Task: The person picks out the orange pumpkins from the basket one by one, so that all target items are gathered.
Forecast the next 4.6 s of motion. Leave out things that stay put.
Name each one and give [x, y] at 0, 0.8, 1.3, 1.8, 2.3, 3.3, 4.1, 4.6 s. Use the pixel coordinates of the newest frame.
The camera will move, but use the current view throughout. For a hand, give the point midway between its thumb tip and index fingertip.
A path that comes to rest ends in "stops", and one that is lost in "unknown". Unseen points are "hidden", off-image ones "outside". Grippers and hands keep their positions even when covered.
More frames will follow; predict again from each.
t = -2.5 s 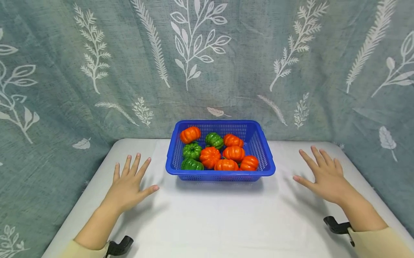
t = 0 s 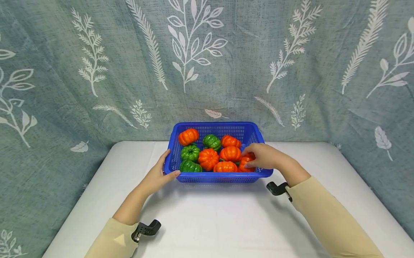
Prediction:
orange toy pumpkin: [246, 164] [259, 153] [279, 144] [283, 144] stops
right hand: [246, 161] [265, 147] [288, 139] [289, 140] [290, 140] [291, 144] [283, 141] [255, 148]

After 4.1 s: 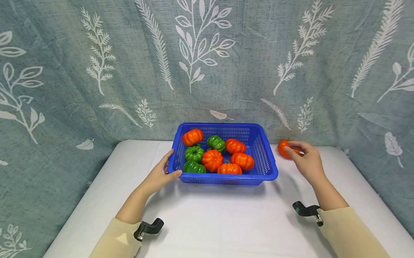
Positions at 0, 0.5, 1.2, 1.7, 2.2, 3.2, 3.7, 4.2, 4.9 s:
orange toy pumpkin: [243, 161] [243, 161] [243, 161] [241, 160] [242, 158] [279, 146] [304, 149] [311, 159] [314, 162]
right hand: [288, 144] [260, 151] [246, 155] [244, 156] [245, 153] [286, 140] [312, 144] [318, 154] [323, 154]

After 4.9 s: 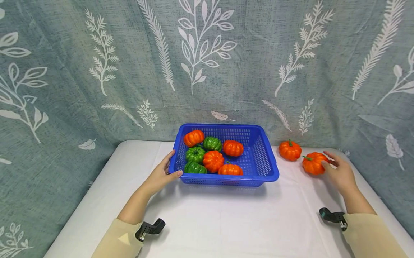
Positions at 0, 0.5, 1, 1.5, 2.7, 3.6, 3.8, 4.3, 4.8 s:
orange toy pumpkin: [315, 163] [317, 164] [316, 157] [313, 154] [309, 153] stops
right hand: [324, 155] [323, 158] [324, 155] [322, 152] [317, 150] [298, 147] [288, 147] [259, 151] [241, 159]

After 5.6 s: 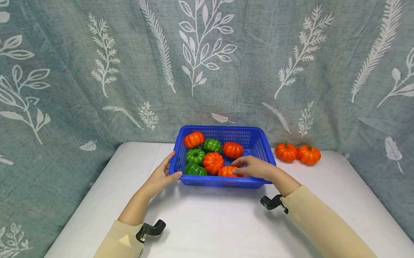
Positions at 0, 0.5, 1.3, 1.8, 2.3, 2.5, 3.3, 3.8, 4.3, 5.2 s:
orange toy pumpkin: [229, 172] [230, 172] [247, 159] [281, 155] [318, 156] [327, 157] [333, 162] [332, 163] [332, 160] [332, 158]
right hand: [236, 167] [237, 166] [254, 154] [289, 154] [321, 155] [330, 155] [338, 159] [339, 160] [341, 158] [339, 155]

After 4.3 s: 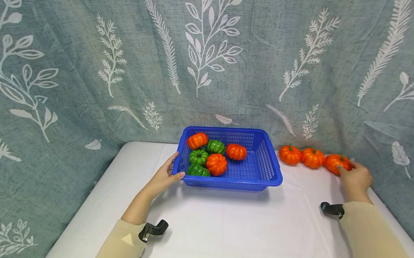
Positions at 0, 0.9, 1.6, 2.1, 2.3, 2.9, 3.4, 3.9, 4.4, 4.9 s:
right hand: [346, 162] [344, 159] [314, 153] [276, 151] [258, 151] [223, 154] [219, 152] [219, 154] [221, 158] [222, 159]

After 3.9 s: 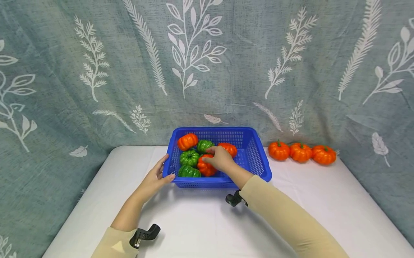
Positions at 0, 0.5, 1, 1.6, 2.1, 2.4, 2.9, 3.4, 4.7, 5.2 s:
orange toy pumpkin: [207, 166] [208, 167] [210, 167] [217, 157] [247, 148] [272, 149] [289, 160] [288, 165] stops
right hand: [209, 154] [212, 158] [213, 159] [220, 149] [253, 141] [278, 141] [294, 152] [293, 158] [295, 167] [294, 166]

